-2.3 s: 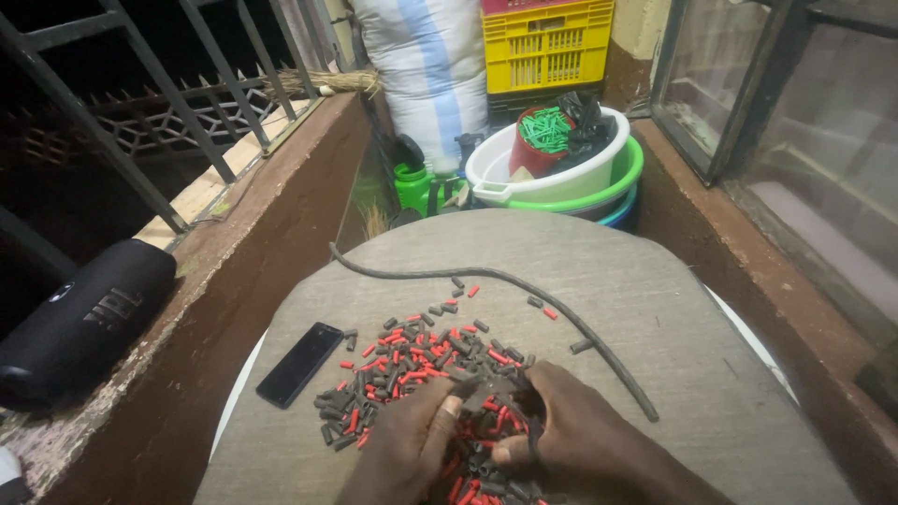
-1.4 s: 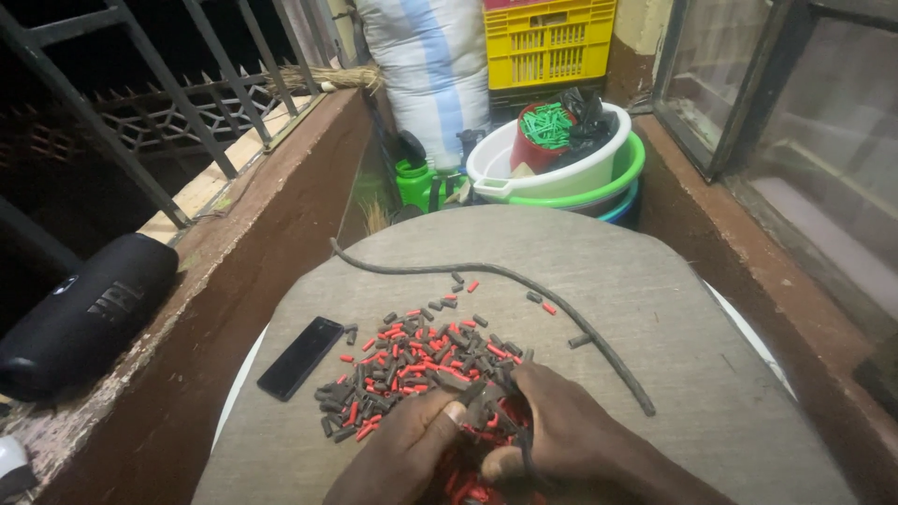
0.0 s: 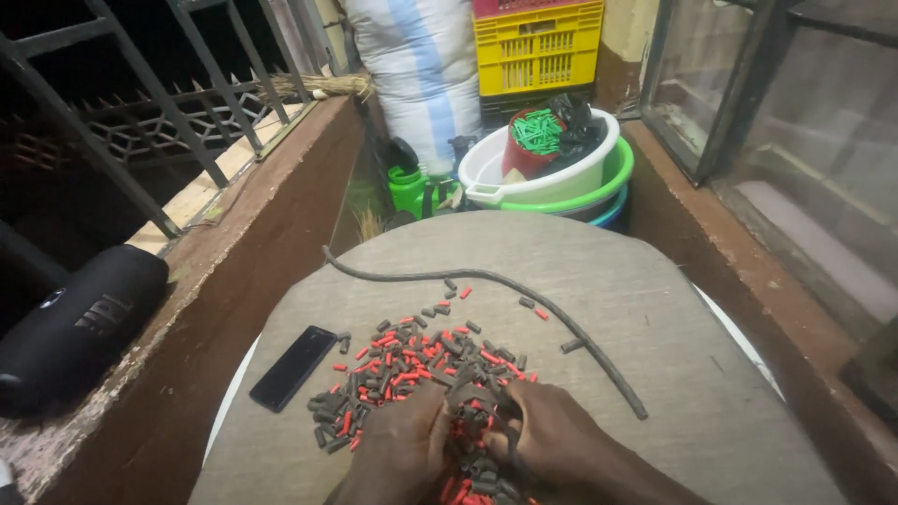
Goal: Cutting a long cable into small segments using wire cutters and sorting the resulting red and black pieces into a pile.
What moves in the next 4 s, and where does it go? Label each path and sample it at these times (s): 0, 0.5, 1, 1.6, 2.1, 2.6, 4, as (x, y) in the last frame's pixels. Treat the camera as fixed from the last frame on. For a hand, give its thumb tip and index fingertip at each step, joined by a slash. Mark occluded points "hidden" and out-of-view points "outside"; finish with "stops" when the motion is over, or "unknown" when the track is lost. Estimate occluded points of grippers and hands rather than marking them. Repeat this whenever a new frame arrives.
black-handled metal cutters: (484, 397) (487, 400) (484, 406) (489, 393) (533, 343) (514, 366) (498, 382)
short black cable length: (457, 387) (464, 396) (460, 391) hidden hidden (407, 363) (431, 365)
left hand: (449, 406)/(436, 423) (461, 412)/(448, 429) (451, 413)/(444, 425) (441, 400)/(443, 398) (414, 383)/(416, 350) (405, 376)/(413, 347) (424, 383)/(423, 359)
right hand: (488, 439)/(503, 430) (479, 475)/(479, 426) (475, 454)/(504, 431) (483, 427)/(518, 423) (507, 365)/(522, 377) (500, 413)/(502, 387) (486, 446)/(490, 411)

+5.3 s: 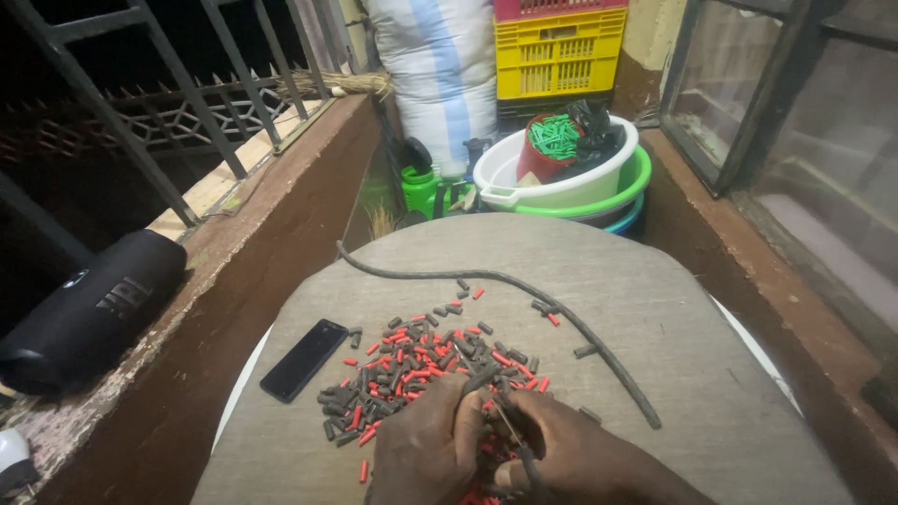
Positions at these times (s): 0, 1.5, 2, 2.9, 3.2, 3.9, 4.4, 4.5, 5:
black-handled metal cutters: (508, 414) (516, 407) (508, 410) (507, 399) (505, 407) (518, 386) (519, 381) (520, 385) (516, 410)
short black cable length: (480, 379) (492, 394) (479, 385) (480, 381) (479, 384) (471, 390) (462, 372) (467, 375) (486, 386)
left hand: (474, 398)/(471, 392) (482, 414)/(464, 428) (470, 407)/(464, 409) (475, 402)/(463, 411) (474, 406)/(465, 409) (469, 405)/(471, 395) (457, 389)/(464, 363) (459, 391)/(470, 371) (477, 408)/(470, 408)
right hand: (501, 478)/(477, 436) (495, 478)/(483, 417) (491, 453)/(511, 432) (496, 444)/(511, 425) (498, 442)/(512, 429) (511, 420)/(527, 424) (503, 427)/(529, 406) (504, 437)/(519, 410) (502, 476)/(488, 423)

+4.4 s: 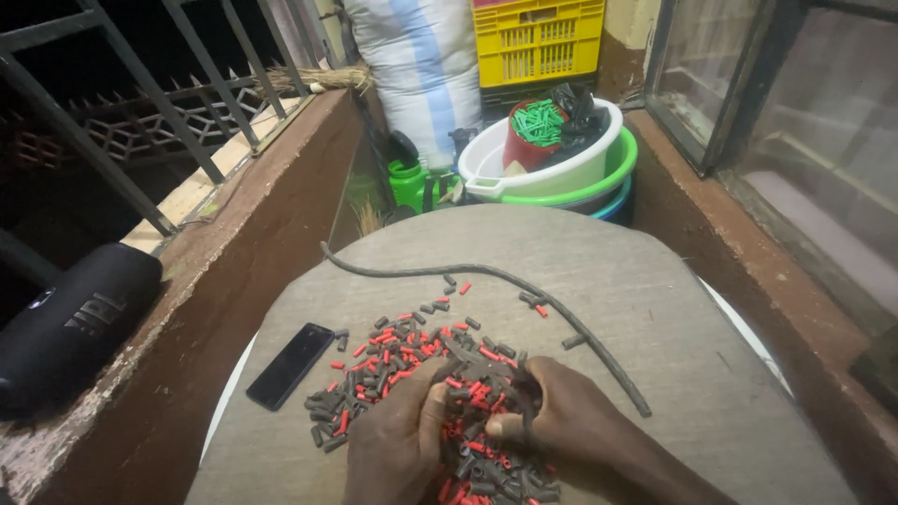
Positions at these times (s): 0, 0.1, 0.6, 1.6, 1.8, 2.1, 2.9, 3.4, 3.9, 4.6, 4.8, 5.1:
black-handled metal cutters: (502, 377) (503, 381) (497, 409) (489, 403) (495, 402) (490, 405) (485, 388) (486, 389) (490, 391) (489, 391) (495, 386) (488, 391)
short black cable length: (445, 372) (450, 374) (470, 384) (460, 385) (468, 387) (456, 376) (448, 377) (458, 375) (458, 374) (465, 371) (466, 372) (455, 373)
left hand: (439, 390)/(446, 362) (441, 392)/(453, 370) (462, 407)/(455, 407) (452, 410)/(451, 413) (461, 408)/(459, 402) (448, 404)/(435, 413) (440, 404)/(445, 381) (443, 403)/(449, 364) (445, 396)/(447, 354) (447, 395)/(446, 356) (445, 395)/(449, 366) (446, 392)/(441, 370)
right hand: (487, 426)/(514, 402) (488, 437)/(504, 407) (483, 479)/(471, 423) (474, 467)/(468, 420) (480, 472)/(474, 426) (470, 449)/(492, 435) (500, 450)/(498, 423) (472, 459)/(480, 411) (468, 440)/(501, 420) (461, 449)/(493, 416) (461, 446)/(477, 402) (482, 430)/(501, 429)

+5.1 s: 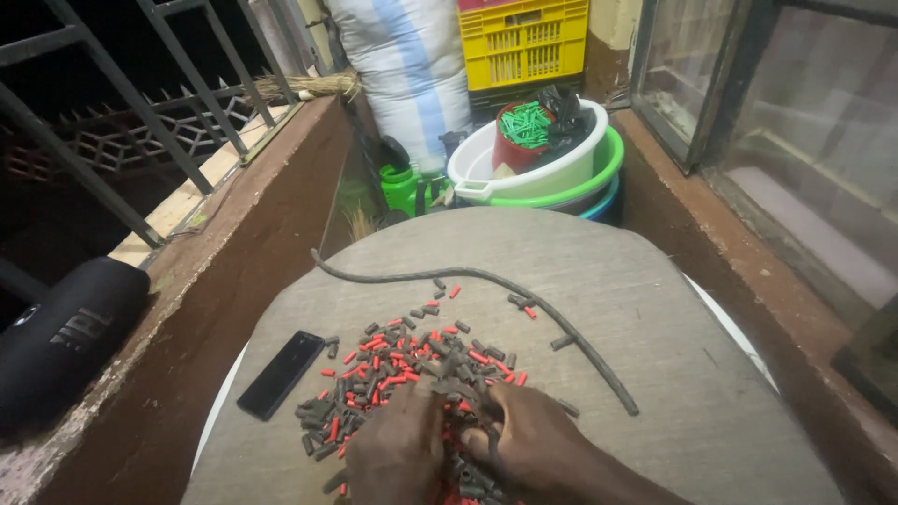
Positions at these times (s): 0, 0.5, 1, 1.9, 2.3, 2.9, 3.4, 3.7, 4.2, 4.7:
black-handled metal cutters: (476, 396) (499, 374) (504, 355) (497, 381) (487, 410) (483, 415) (483, 414) (490, 402) (484, 413) (485, 409)
short black cable length: (443, 379) (424, 369) (424, 371) (442, 382) (463, 391) (447, 389) stops
left hand: (435, 398)/(430, 375) (419, 404)/(418, 353) (422, 391)/(418, 353) (438, 403)/(441, 381) (452, 415)/(448, 405) (439, 412)/(441, 411) (437, 415)/(431, 430) (443, 415)/(437, 434) (433, 414)/(437, 417) (437, 416)/(438, 426)
right hand: (470, 435)/(489, 434) (488, 405)/(501, 413) (483, 390)/(498, 387) (477, 426)/(487, 410) (476, 481)/(452, 440) (463, 464)/(469, 439) (459, 464)/(471, 441) (469, 470)/(465, 421) (459, 464)/(491, 440) (468, 457)/(482, 439)

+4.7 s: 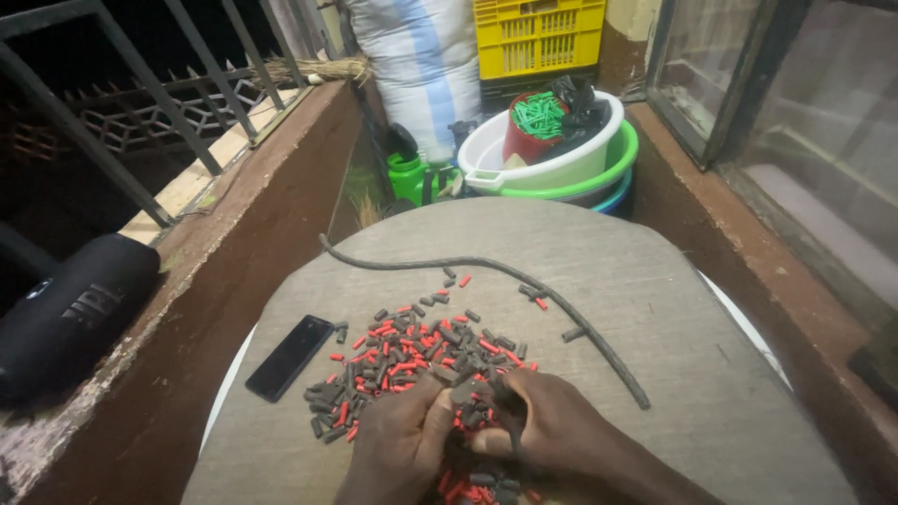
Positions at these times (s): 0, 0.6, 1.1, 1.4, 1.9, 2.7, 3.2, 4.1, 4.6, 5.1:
black-handled metal cutters: (498, 396) (497, 392) (477, 404) (507, 380) (581, 295) (530, 333) (533, 354) (493, 377) (455, 392) (381, 382)
left hand: (449, 401)/(448, 412) (448, 394)/(448, 385) (431, 384)/(436, 371) (429, 389)/(430, 359) (548, 461)/(548, 434) (527, 478)/(527, 461) (464, 411)/(467, 380) (490, 412)/(443, 355) (438, 388)/(442, 394) (361, 374)/(366, 375)
right hand: (480, 442)/(494, 425) (477, 438)/(495, 425) (475, 443)/(500, 428) (484, 417)/(508, 408) (543, 323)/(554, 314) (515, 364)/(524, 365) (541, 397)/(545, 404) (490, 417)/(511, 412) (477, 438)/(498, 429) (545, 365)/(532, 366)

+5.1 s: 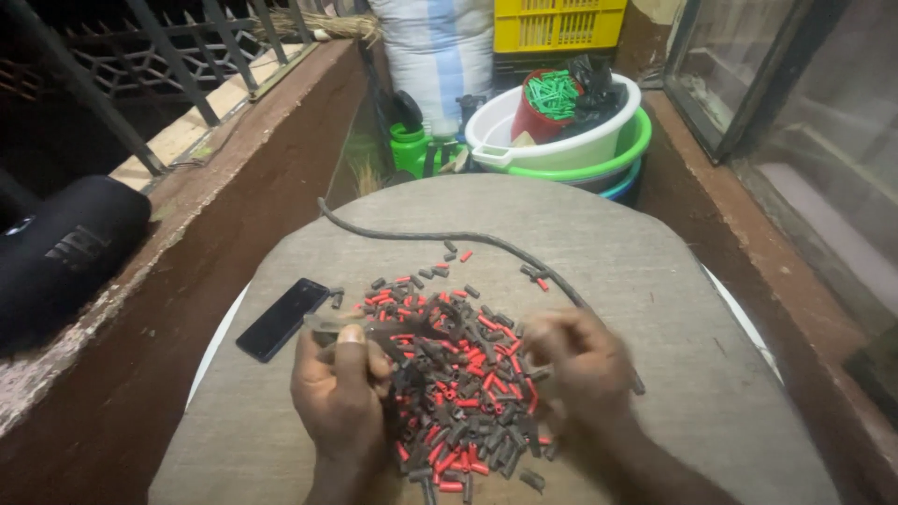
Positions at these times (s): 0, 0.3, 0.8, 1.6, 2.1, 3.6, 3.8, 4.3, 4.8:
left hand: (356, 330)/(361, 332) (354, 326)/(357, 334) (354, 325)/(362, 324) (357, 326)/(364, 333) (359, 329)/(364, 339) (355, 331)/(363, 335) (351, 331)/(358, 331) (341, 330)/(344, 349) (346, 330)/(351, 340)
right hand: (542, 335)/(529, 335) (579, 283)/(564, 276) (670, 284)/(554, 252) (490, 386)/(524, 263) (462, 416)/(477, 305) (517, 349)/(534, 374) (507, 417)/(533, 436) (486, 447)/(460, 400) (519, 336)/(518, 329)

